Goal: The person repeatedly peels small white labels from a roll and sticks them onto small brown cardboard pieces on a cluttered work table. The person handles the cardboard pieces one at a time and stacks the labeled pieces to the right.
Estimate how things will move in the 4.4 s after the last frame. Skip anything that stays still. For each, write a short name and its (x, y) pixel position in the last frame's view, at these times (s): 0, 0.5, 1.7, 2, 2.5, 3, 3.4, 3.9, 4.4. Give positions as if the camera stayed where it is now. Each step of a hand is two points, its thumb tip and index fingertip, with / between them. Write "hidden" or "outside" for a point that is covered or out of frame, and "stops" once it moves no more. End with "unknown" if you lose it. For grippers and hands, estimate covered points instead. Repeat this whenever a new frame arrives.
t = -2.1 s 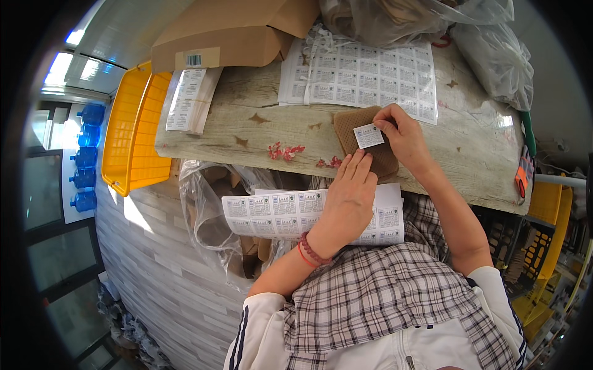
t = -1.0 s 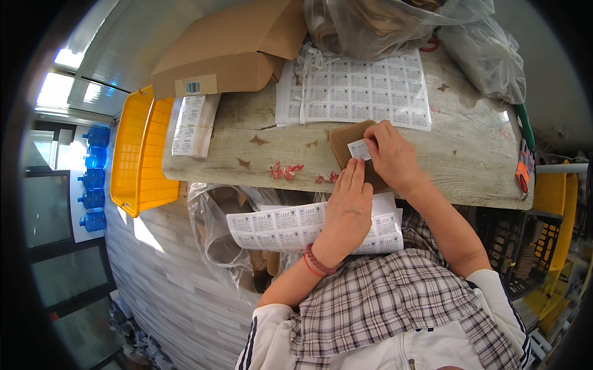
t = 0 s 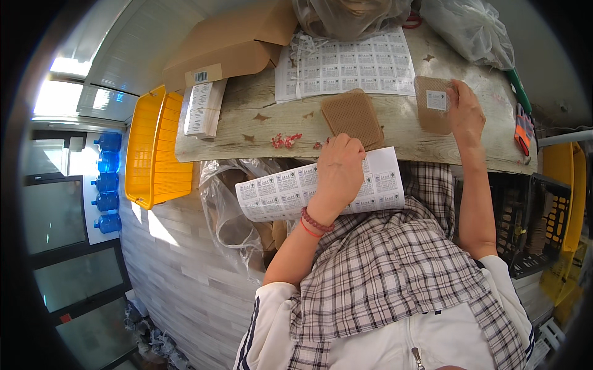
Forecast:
curled white label sheet: (318, 187) (318, 199) (323, 194) (329, 188) stops
brown rounded cardboard piece: (434, 105) (445, 114) stops
brown rounded cardboard piece: (351, 118) (351, 118) (351, 118) (351, 118) (351, 118) (351, 118) (351, 118) (354, 124) (388, 110)
small white printed label: hidden hidden (378, 175) (388, 127) (360, 119) (359, 120) (356, 120) (355, 119) (392, 103)
left hand: (360, 155)/(357, 156) (356, 159)/(357, 149) (350, 165)/(349, 167) (352, 156)/(352, 156) (356, 155)/(355, 153) (353, 157)/(354, 156) (353, 160)/(355, 159) (354, 161)/(355, 157) (353, 162)/(352, 161)
right hand: (450, 90)/(451, 81) (378, 163)/(375, 156) (388, 177)/(388, 179) (392, 113)/(395, 117) (365, 103)/(366, 104) (363, 106)/(366, 104) (361, 106)/(365, 104) (370, 97)/(369, 82) (411, 79)/(408, 76)

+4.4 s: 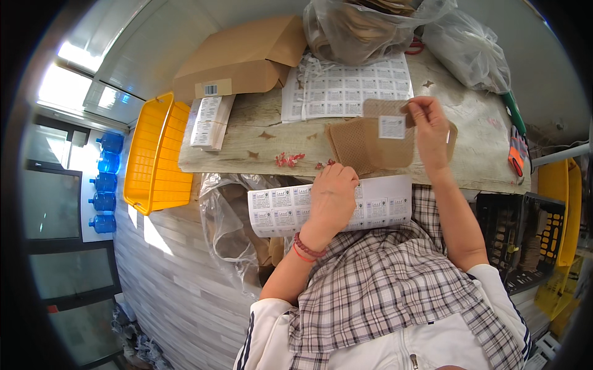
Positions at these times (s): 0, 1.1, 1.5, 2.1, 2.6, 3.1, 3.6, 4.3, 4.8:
curled white label sheet: (330, 206) (345, 213) (351, 214) (349, 214) (350, 210) (347, 213) (349, 205) stops
brown rounded cardboard piece: (388, 133) (436, 135) stops
small white printed label: (392, 127) (436, 131) stops
small white printed label: hidden hidden hidden hidden hidden (407, 185) (362, 145) stops
left hand: (353, 182)/(352, 181) (368, 184)/(369, 182) (374, 194)/(374, 193) (372, 188)/(372, 187) (365, 191)/(364, 187) (353, 188)/(353, 188) (354, 185)/(356, 182) stops
right hand: (411, 105)/(409, 101) (385, 192)/(386, 180) (390, 196)/(389, 195) (389, 195)/(389, 185) (392, 191)/(395, 190) (417, 173)/(417, 172) (369, 134)/(368, 134) stops

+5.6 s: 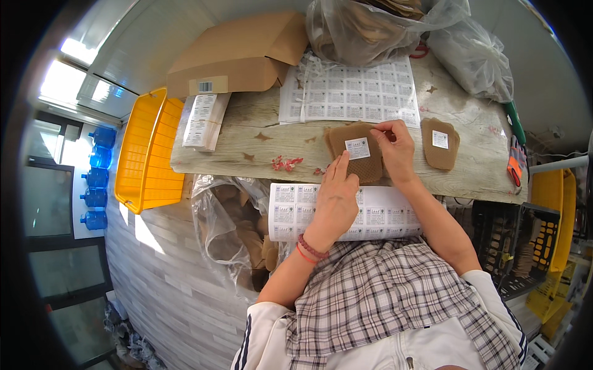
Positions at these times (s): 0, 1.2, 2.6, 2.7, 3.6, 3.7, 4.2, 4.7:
curled white label sheet: (348, 212) (365, 221) (367, 219) (369, 217) stops
brown rounded cardboard piece: (357, 153) (452, 146) stops
small white printed label: (358, 148) (453, 144) stops
small white printed label: hidden hidden (381, 203) (382, 209) (360, 150) (360, 149) (357, 149) (353, 153)
left hand: (351, 189)/(352, 185) (373, 199)/(373, 197) (352, 197)/(350, 195) (352, 196)/(349, 196) (352, 193)/(355, 189) (352, 193)/(355, 189) (351, 192)/(354, 191) (347, 195)/(351, 192)
right hand: (376, 129)/(376, 127) (391, 200)/(387, 198) (392, 208)/(395, 208) (395, 217)/(397, 217) (365, 138)/(368, 137) (365, 138)/(368, 137) (364, 139)/(367, 138) (363, 147)/(363, 121)

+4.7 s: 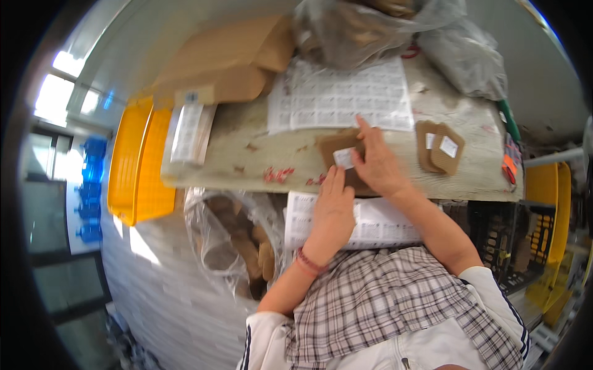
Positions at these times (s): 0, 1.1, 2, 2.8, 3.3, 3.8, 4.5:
curled white label sheet: (361, 222) (361, 222) (373, 231) stops
brown rounded cardboard piece: (347, 160) (349, 153) (465, 147) stops
small white printed label: (346, 158) (346, 146) (466, 146) stops
left hand: (342, 202)/(345, 198) (347, 187)/(345, 188) (356, 206)/(354, 204) (357, 220)/(355, 219) (360, 222)/(358, 221) (360, 222)/(359, 221) (346, 218)/(344, 217)
right hand: (356, 152)/(356, 125) (359, 141)/(360, 133) (378, 210)/(374, 201) (375, 220)/(374, 221) (378, 225)/(379, 225) (377, 224)/(376, 219) (379, 222)/(382, 219)

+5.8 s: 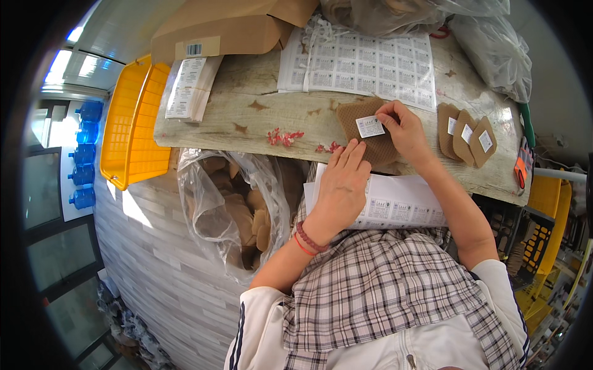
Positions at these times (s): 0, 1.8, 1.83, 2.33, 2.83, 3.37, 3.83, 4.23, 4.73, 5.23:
curled white label sheet: (380, 201) (391, 204) (391, 206) (385, 213) (387, 213) (384, 211) (384, 209) (384, 202) stops
small white printed label: (370, 126) (471, 126) stops
small white printed label: hidden hidden hidden hidden hidden (369, 183) (368, 195) (372, 125) stops
left hand: (359, 177)/(363, 170) (362, 170)/(360, 171) (363, 171)/(362, 173) (366, 190)/(363, 187) (364, 186)/(361, 185) (356, 184)/(352, 182) (348, 178)/(346, 180) (355, 172)/(356, 167) stops
right hand: (379, 115)/(380, 115) (451, 127)/(455, 112) (434, 141)/(436, 127) (380, 191)/(379, 190) (378, 197)/(379, 191) (374, 192)/(377, 191) (385, 201)/(389, 199) (381, 113)/(381, 113) (379, 116)/(381, 116) (378, 116)/(379, 115)

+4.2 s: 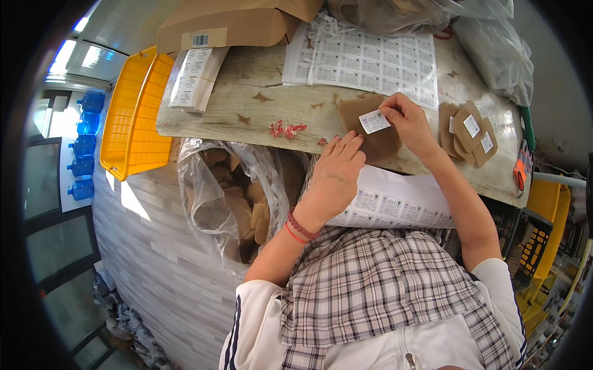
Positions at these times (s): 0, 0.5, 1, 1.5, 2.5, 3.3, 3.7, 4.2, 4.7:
curled white label sheet: (385, 197) (380, 197) (380, 197) (380, 197) (395, 203) (386, 217) (385, 215) (384, 212) (383, 209)
brown rounded cardboard piece: (370, 128) (370, 128) (370, 128) (370, 128) (472, 106) (468, 133) stops
small white printed label: (374, 121) (372, 124) (370, 123) (366, 125) (472, 104) (470, 133) stops
left hand: (356, 166)/(358, 161) (357, 167)/(359, 163) (354, 166)/(357, 164) (355, 167)/(358, 161) (353, 156)/(350, 156) (349, 185)/(346, 182) (349, 179)/(348, 180) stops
right hand: (384, 109)/(384, 109) (382, 112)/(383, 112) (381, 112)/(382, 111) (378, 118)/(378, 110) (484, 102)/(487, 94) (363, 189)/(361, 186) (359, 191)/(363, 180) (358, 189)/(358, 189) (352, 202)/(351, 201)

